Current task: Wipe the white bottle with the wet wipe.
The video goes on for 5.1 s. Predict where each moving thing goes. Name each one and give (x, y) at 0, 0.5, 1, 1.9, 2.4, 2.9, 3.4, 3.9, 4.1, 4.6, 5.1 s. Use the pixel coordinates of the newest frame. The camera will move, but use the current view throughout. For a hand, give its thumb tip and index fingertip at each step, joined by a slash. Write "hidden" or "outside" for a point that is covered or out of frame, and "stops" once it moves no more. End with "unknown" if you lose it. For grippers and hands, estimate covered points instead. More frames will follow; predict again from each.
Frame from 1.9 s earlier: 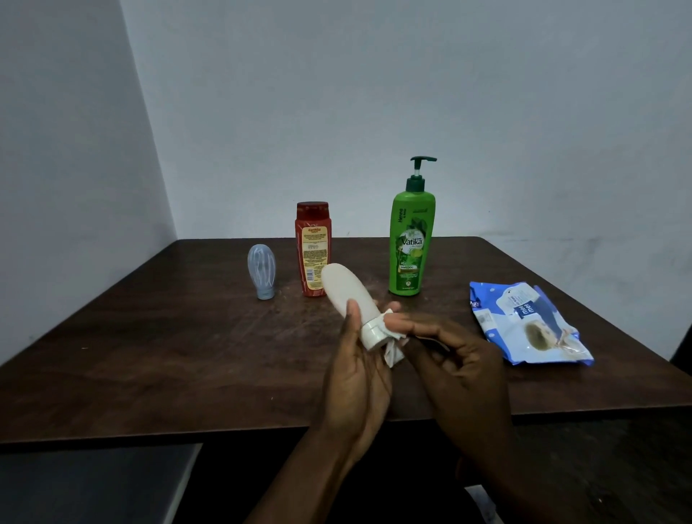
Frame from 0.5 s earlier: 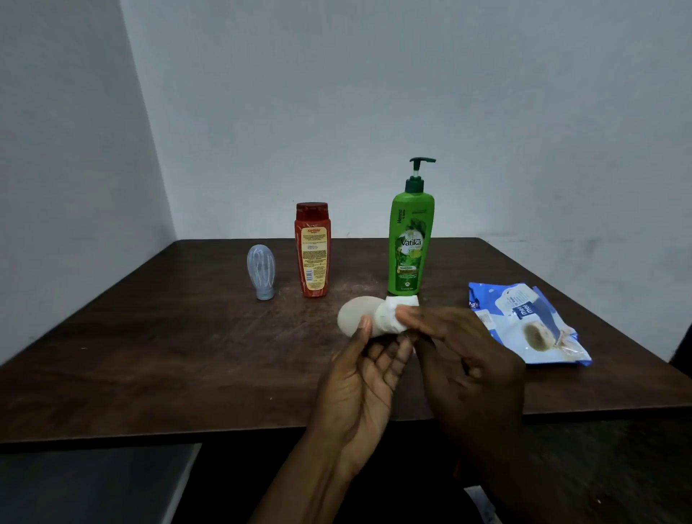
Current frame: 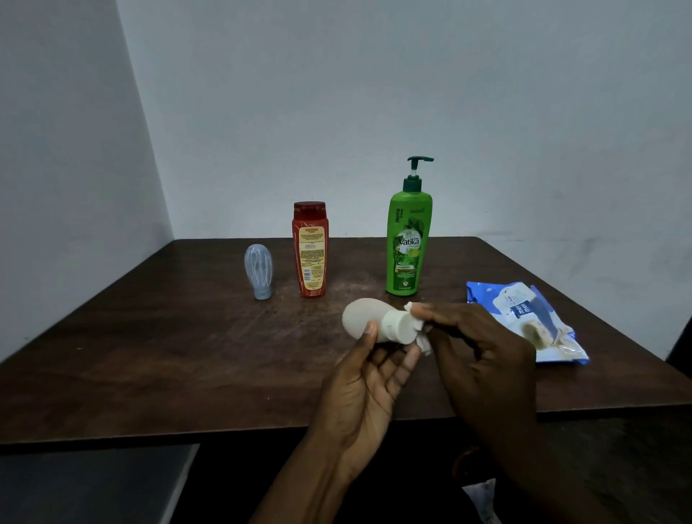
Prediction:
white squeeze bottle: (375, 320) (365, 299) (380, 291) (388, 263) (377, 298) (376, 299) (374, 289) (386, 298) (369, 289) (366, 296) (363, 283)
white wet wipe: (407, 320) (420, 330) (386, 308) (366, 314) (385, 264) (411, 272) (405, 320) (416, 293) (375, 288) (392, 324) (393, 320)
left hand: (380, 331)/(394, 322) (373, 319)/(376, 300) (390, 340)/(392, 312) (387, 328)/(392, 296) (378, 328)/(370, 288) (373, 334)/(364, 293) (377, 331)/(364, 293) (395, 344)/(380, 306) (393, 344)/(380, 308) (369, 332)/(368, 312) (369, 310)/(353, 287)

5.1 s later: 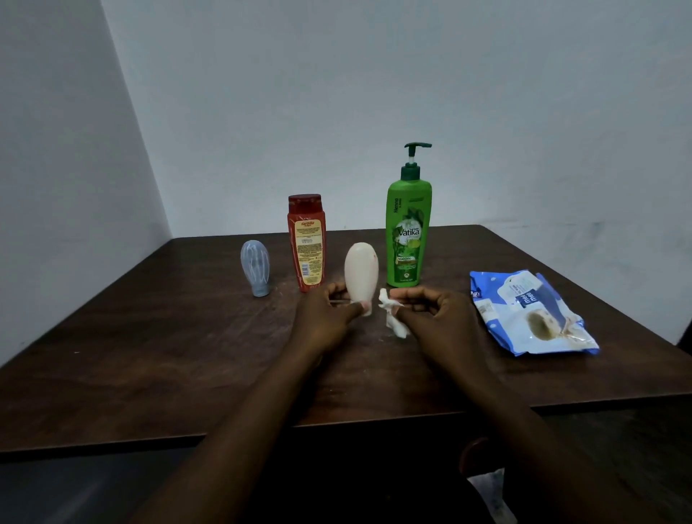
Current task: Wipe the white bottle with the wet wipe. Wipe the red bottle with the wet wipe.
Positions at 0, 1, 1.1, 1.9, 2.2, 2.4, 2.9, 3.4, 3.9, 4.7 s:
white squeeze bottle: (361, 277) (355, 263) (355, 263) (355, 260) stops
white wet wipe: (394, 313) (382, 299) (382, 297) (377, 293) (378, 293) (378, 294) (375, 295) (375, 293) (372, 274) (320, 286)
red shampoo bottle: (307, 242) (307, 242) (307, 242) (307, 242) (307, 242) (307, 242) (308, 237) (310, 241) (313, 288) (302, 287)
left hand: (369, 304)/(352, 281) (360, 287)/(344, 271) (360, 286)/(344, 270) (359, 283)/(344, 269) (359, 283)/(333, 260) (322, 253)/(306, 236) (335, 269)/(292, 252) (336, 278)/(305, 257) (308, 282)/(329, 285) (289, 297)/(325, 293)
right hand: (390, 306)/(390, 293) (380, 292)/(378, 281) (381, 290)/(379, 281) (378, 286)/(378, 277) (379, 287)/(378, 277) (379, 286)/(378, 276) (377, 287)/(375, 274) (376, 285)/(376, 274) (388, 270)/(377, 265) (331, 289)/(326, 277)

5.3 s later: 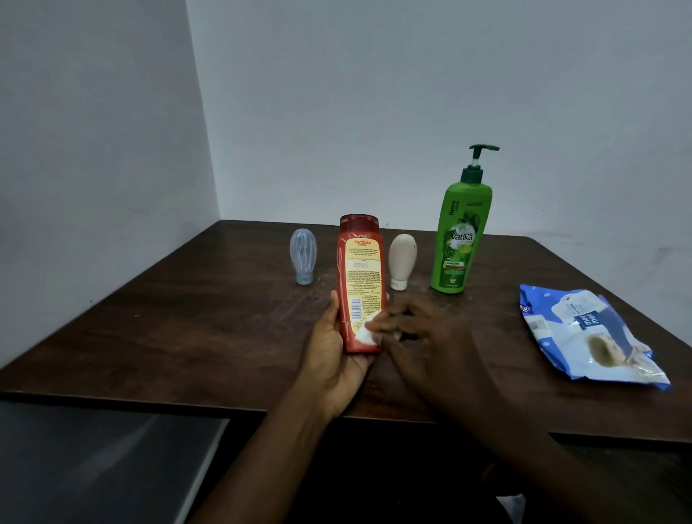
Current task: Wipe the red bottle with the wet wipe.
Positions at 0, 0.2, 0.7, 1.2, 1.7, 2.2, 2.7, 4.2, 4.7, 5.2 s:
white wet wipe: (368, 334) (368, 268) (346, 271) (346, 343) (341, 241) (335, 323) (338, 290) (339, 285) (363, 348) (336, 353)
red shampoo bottle: (362, 284) (367, 285) (360, 291) (357, 285) (361, 294) (353, 279) (353, 293) (349, 294) (341, 293) (340, 290)
left hand: (338, 294)/(372, 291) (344, 293)/(375, 292) (338, 292)/(371, 297) (332, 292)/(374, 294) (320, 284)/(365, 280) (292, 284)/(363, 279) (291, 286)/(359, 272) (309, 283)/(360, 281) (322, 288)/(356, 289) (321, 292)/(357, 293)
right hand: (382, 336)/(371, 323) (378, 266)/(374, 255) (355, 268)/(349, 258) (354, 341)/(342, 329) (347, 231)/(341, 231) (340, 316)/(339, 316) (344, 284)/(341, 279) (349, 284)/(342, 274) (371, 353)/(361, 341) (339, 361)/(331, 348)

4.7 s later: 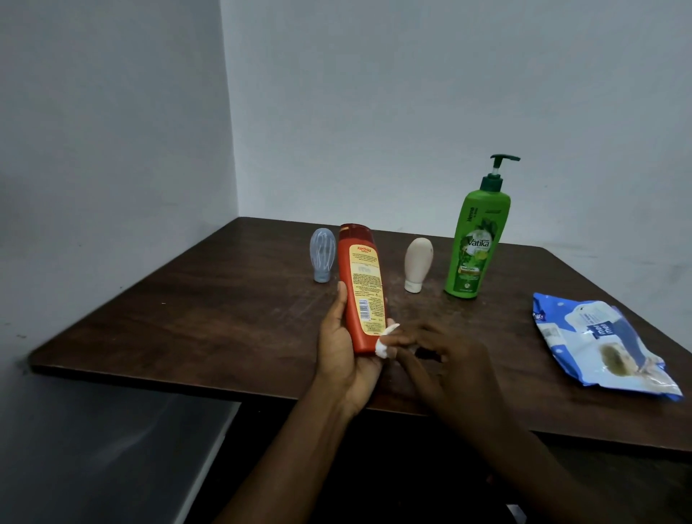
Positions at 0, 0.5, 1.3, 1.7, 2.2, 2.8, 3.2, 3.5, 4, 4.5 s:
white wet wipe: (385, 342) (358, 346) (373, 245) (338, 255) (390, 238) (381, 337) (378, 297) (357, 244) (367, 343) (362, 282)
red shampoo bottle: (362, 290) (362, 287) (369, 287) (372, 305) (372, 288) (363, 290) (374, 289) (368, 300) (362, 298) (373, 302)
left hand: (345, 284)/(377, 287) (344, 288)/(378, 291) (350, 285)/(381, 283) (356, 288)/(385, 287) (351, 285)/(377, 281) (347, 289)/(369, 292) (362, 286)/(381, 286) (352, 286)/(388, 293) (341, 274)/(392, 276) (349, 282)/(399, 288)
right hand: (392, 347)/(383, 336) (362, 353)/(354, 341) (377, 242)/(376, 235) (349, 250)/(339, 243) (396, 233)/(389, 228) (388, 349)/(383, 330) (382, 300)/(382, 284) (359, 241)/(360, 233) (380, 353)/(366, 334) (376, 280)/(373, 270)

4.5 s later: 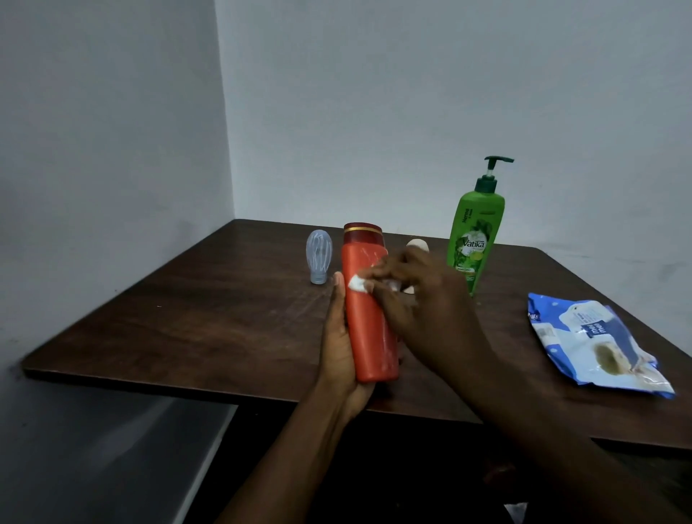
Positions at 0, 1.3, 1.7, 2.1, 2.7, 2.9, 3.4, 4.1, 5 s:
white wet wipe: (358, 284) (370, 253) (373, 330) (371, 257) (374, 343) (375, 320) (374, 250) (380, 269) (382, 339)
right hand: (371, 283)/(368, 273) (375, 249)/(373, 246) (386, 323)/(378, 319) (375, 254)/(376, 249) (389, 346)/(378, 330) (383, 324)/(381, 311) (378, 246)/(376, 239) (385, 266)/(383, 256) (389, 340)/(383, 324)

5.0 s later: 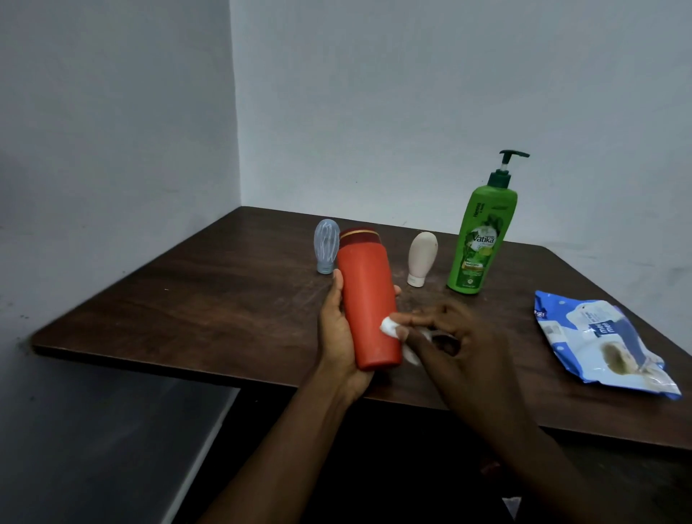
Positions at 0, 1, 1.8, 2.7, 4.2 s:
white wet wipe: (391, 328) (353, 370) (366, 356) (379, 267) (348, 249)
left hand: (343, 269)/(391, 282) (341, 267)/(389, 292) (341, 268)/(388, 284) (344, 272)/(393, 279) (357, 271)/(395, 283)
right hand: (398, 331)/(393, 314) (369, 367)/(351, 356) (386, 358)/(370, 347) (387, 265)/(384, 255) (362, 244)/(348, 238)

